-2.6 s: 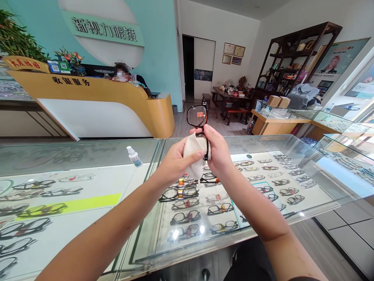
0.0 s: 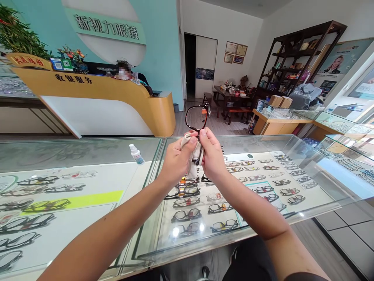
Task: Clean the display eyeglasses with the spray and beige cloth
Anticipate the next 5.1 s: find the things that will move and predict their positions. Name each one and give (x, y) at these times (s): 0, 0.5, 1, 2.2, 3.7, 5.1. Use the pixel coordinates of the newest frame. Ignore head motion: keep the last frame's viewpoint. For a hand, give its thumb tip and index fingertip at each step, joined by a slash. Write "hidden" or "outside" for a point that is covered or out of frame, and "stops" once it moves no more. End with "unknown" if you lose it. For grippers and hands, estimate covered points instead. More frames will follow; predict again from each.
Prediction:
black-framed eyeglasses: (199, 133) (216, 120) (202, 132) (234, 112) (189, 90) (196, 101)
beige cleaning cloth: (192, 153) (191, 146) (188, 133) (239, 223) (224, 222) (224, 222)
left hand: (198, 136)/(200, 136) (189, 128)/(196, 133) (192, 136)/(203, 133) (234, 221)/(233, 224) (181, 115)/(116, 43) (192, 122)/(160, 82)
right hand: (200, 128)/(194, 138) (223, 114)/(215, 121) (200, 131)/(199, 139) (239, 111)/(236, 120) (207, 126)/(236, 73) (211, 120)/(228, 88)

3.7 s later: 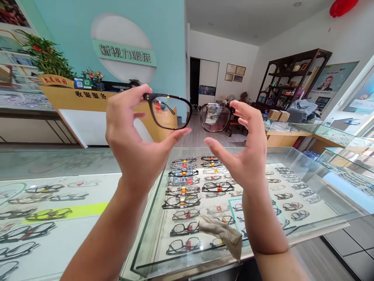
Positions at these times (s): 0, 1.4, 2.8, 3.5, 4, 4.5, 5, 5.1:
black-framed eyeglasses: (196, 113) (200, 118) (203, 122) (202, 120) (201, 120) (200, 121) (196, 117) (194, 117)
left hand: (188, 130)/(151, 86) (196, 135)/(172, 104) (200, 138)/(173, 114) (194, 133)/(177, 113) (192, 132)/(176, 115) (192, 135)/(172, 112) (188, 134)/(167, 106) (186, 130)/(167, 105)
right hand: (208, 139)/(229, 101) (212, 133)/(226, 109) (213, 133)/(224, 117) (211, 133)/(226, 118) (213, 132)/(223, 116) (211, 134)/(220, 119) (213, 133)/(220, 113) (213, 133)/(219, 112)

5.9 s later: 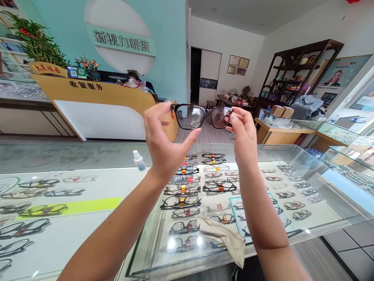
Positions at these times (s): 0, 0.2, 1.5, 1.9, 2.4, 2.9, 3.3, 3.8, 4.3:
black-framed eyeglasses: (207, 116) (202, 113) (202, 121) (206, 133) (208, 137) (207, 134) (203, 125) (215, 136) (222, 155)
left hand: (201, 132)/(173, 104) (194, 128)/(169, 99) (198, 130)/(183, 113) (201, 142)/(192, 112) (205, 147)/(196, 111) (205, 141)/(188, 111) (207, 134)/(206, 139) (220, 143)/(213, 149) (217, 157)/(214, 159)
right hand: (230, 115)/(231, 110) (234, 115)/(233, 112) (231, 118)/(230, 119) (215, 132)/(213, 133) (211, 135)/(208, 140) (210, 132)/(208, 137) (207, 129)/(205, 133) (214, 148)/(213, 145) (238, 150)/(243, 155)

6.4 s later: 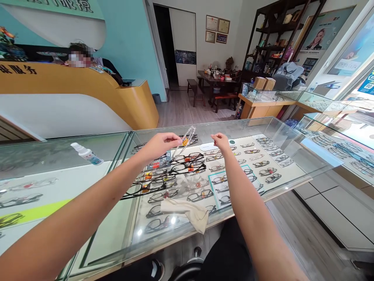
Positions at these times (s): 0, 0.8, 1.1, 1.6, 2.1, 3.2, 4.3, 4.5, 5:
clear-framed eyeglasses: (184, 143) (143, 155) (150, 157) (148, 158) (145, 154) (149, 158) (147, 159) (151, 162) (168, 148)
left hand: (185, 141)/(181, 145) (139, 161)/(145, 161) (149, 168)/(150, 164) (147, 166)/(149, 164) (140, 161)/(143, 159) (147, 167)/(151, 164) (147, 169)/(149, 166) (150, 172)/(151, 168) (95, 149)/(67, 144)

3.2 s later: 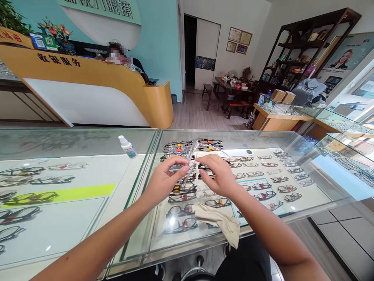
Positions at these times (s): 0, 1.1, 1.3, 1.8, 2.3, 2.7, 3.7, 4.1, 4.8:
clear-framed eyeglasses: (192, 158) (190, 159) (195, 163) (210, 151) (214, 150) (209, 151) (192, 169) (206, 158) (207, 158)
small white spray bottle: (127, 147) (127, 147) (127, 147) (127, 147) (143, 154) (161, 161) (175, 172) (184, 177) (152, 152)
left hand: (188, 167)/(189, 164) (191, 170)/(190, 166) (194, 173)/(193, 169) (139, 142)/(119, 135) unknown
right hand: (201, 171)/(195, 163) (191, 180)/(190, 163) (190, 183)/(185, 169) (203, 167)/(199, 152) (209, 161)/(203, 149) (207, 163)/(198, 157) (197, 177)/(184, 181) (208, 162)/(195, 164) (213, 159)/(201, 164)

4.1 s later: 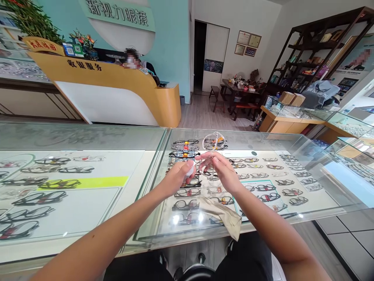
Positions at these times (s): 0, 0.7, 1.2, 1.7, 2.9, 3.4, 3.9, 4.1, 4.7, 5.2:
beige cleaning cloth: (223, 215) (223, 215) (223, 215) (223, 215) (194, 171) (194, 169) (186, 157) (186, 157) (193, 129) (176, 126)
clear-framed eyeglasses: (210, 154) (212, 153) (216, 152) (220, 149) (212, 157) (213, 157) (211, 160) (208, 163) (204, 140) (191, 134)
small white spray bottle: (190, 170) (161, 146) (148, 144) stops
left hand: (195, 159)/(190, 180) (169, 141)/(169, 148) (157, 143)/(154, 142) (180, 155)/(180, 153) (195, 156)/(191, 160) (194, 155)/(191, 156) (180, 143)/(184, 144) (182, 143)/(186, 145) (195, 113)/(186, 124) (181, 111)/(176, 124)
right hand: (212, 157)/(201, 158) (217, 155)/(206, 158) (222, 153)/(211, 157) (227, 150)/(215, 155) (219, 158)/(207, 164) (217, 158)/(207, 163) (215, 161)/(203, 167) (209, 166)/(197, 174) (206, 136)/(192, 144) (193, 133)/(181, 143)

